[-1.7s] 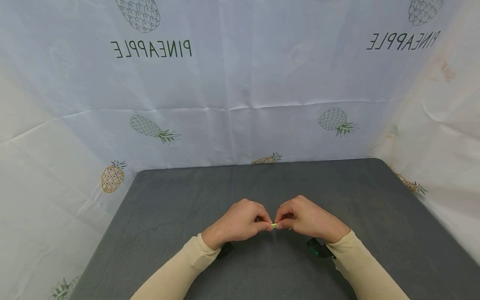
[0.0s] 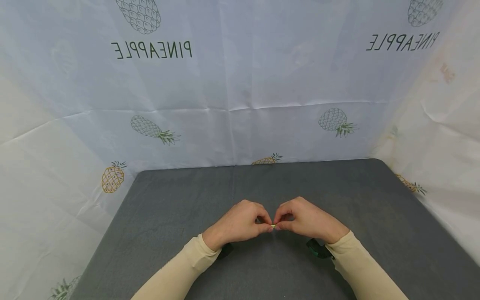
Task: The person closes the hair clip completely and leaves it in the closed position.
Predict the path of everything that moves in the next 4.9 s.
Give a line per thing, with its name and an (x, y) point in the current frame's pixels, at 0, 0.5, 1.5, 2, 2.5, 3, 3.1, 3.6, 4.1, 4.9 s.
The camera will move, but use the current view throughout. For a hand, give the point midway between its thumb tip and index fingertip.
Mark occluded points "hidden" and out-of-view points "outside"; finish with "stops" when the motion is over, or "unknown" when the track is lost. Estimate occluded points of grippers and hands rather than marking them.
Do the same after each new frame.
left hand: (273, 232) (273, 231) (271, 237) (280, 228) (294, 230) (293, 231) (295, 231) (295, 224) stops
right hand: (274, 232) (274, 233) (276, 228) (296, 226) (300, 229) (298, 228) (298, 227) (296, 224) stops

